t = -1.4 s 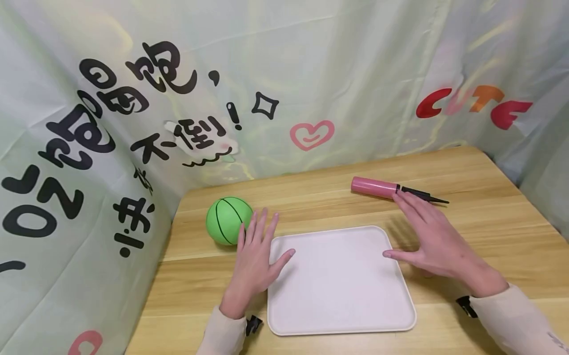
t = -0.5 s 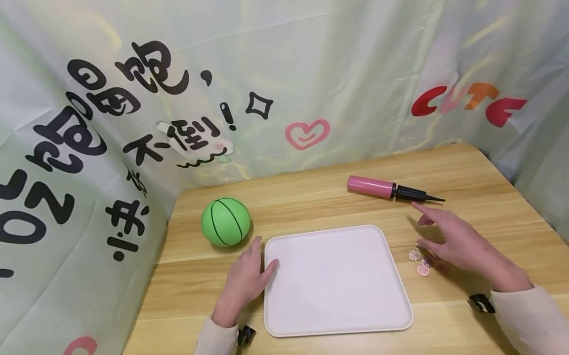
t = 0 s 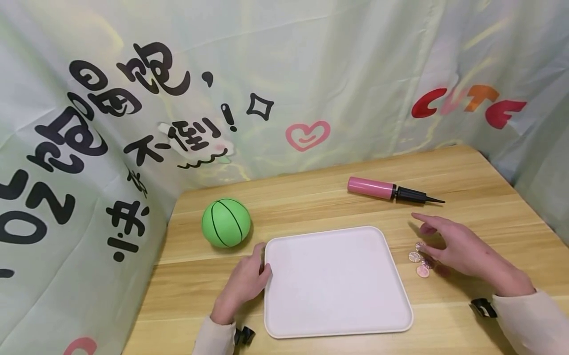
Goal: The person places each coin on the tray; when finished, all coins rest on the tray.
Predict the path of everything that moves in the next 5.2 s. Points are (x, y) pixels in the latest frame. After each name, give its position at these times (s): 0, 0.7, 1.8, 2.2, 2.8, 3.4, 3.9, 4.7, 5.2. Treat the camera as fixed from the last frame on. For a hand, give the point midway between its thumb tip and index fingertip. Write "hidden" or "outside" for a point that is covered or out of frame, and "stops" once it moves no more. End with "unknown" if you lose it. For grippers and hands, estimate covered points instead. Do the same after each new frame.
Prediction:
white rectangular tray: (335, 282) (335, 274) stops
right hand: (421, 233) (422, 232) (418, 238) (418, 237) (416, 237) (422, 243) (425, 246) (425, 243) (419, 241)

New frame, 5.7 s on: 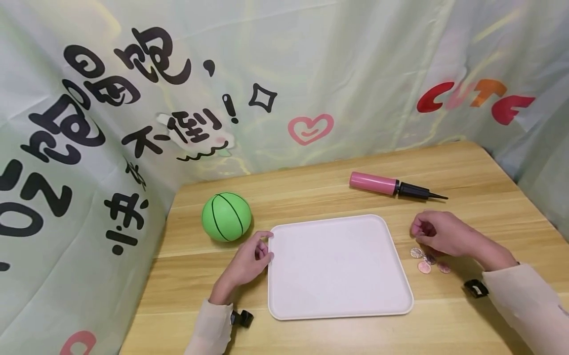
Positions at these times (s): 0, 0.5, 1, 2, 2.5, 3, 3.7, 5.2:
silver coin: (418, 235) (410, 229) (370, 230) (319, 235) (307, 247) stops
right hand: (421, 238) (410, 228) (374, 227) (321, 233) (311, 242) (310, 241) (312, 235) (389, 216)

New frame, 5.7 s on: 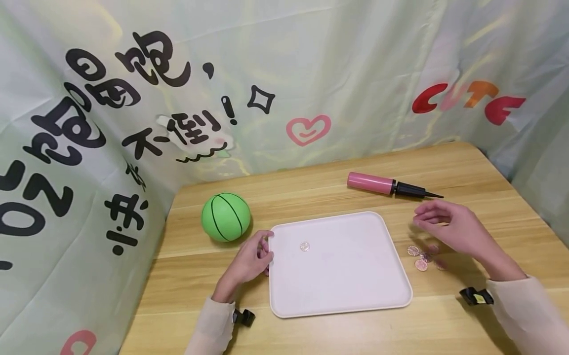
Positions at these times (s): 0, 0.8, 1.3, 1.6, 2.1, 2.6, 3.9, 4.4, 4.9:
pink coin: (433, 249) (433, 249) (433, 249) (433, 249) (433, 249) (431, 246) (433, 246) (433, 245) (425, 235)
right hand: (421, 220) (442, 238) (440, 243) (435, 247) (431, 246) (435, 249) (441, 248) (439, 247) (435, 236)

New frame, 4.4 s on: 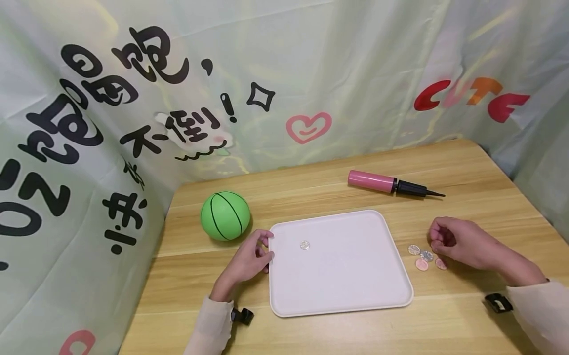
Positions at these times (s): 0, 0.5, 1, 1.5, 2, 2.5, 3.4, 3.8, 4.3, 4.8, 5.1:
pink coin: (435, 245) (427, 234) (386, 232) (358, 229) (335, 231) (324, 236) (317, 242) stops
right hand: (440, 246) (436, 235) (397, 231) (368, 229) (345, 230) (331, 234) (323, 240) (323, 240) (325, 236) (339, 233) (353, 233)

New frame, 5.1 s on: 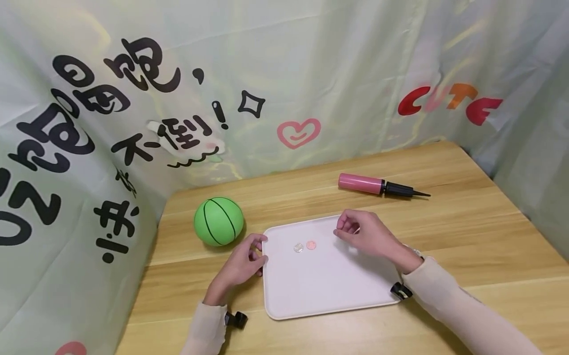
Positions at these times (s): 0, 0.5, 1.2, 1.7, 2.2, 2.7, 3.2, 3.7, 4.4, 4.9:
silver coin: (403, 249) (403, 249) (403, 249) (403, 249) (403, 249) (401, 246) (401, 243) (401, 243) (390, 235) (375, 232)
right hand: (343, 233) (370, 236) (401, 232) (405, 243) (402, 246) (400, 245) (402, 244) (402, 245) (397, 233) (382, 230)

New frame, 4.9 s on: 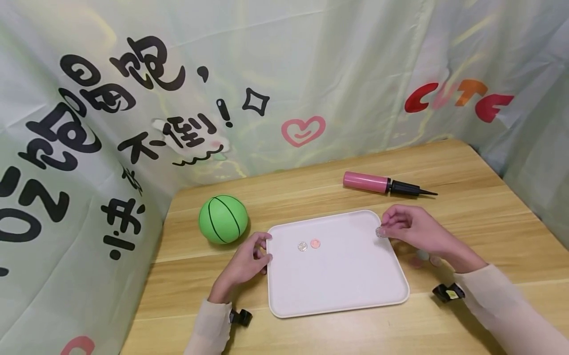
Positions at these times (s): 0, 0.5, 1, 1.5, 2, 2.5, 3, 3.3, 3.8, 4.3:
silver coin: (380, 232) (363, 228) (348, 228) (338, 229) (329, 235) (326, 238) (325, 242) stops
right hand: (387, 229) (370, 226) (356, 227) (346, 228) (342, 231) (337, 235) (336, 237) (337, 237) (354, 236) (373, 228)

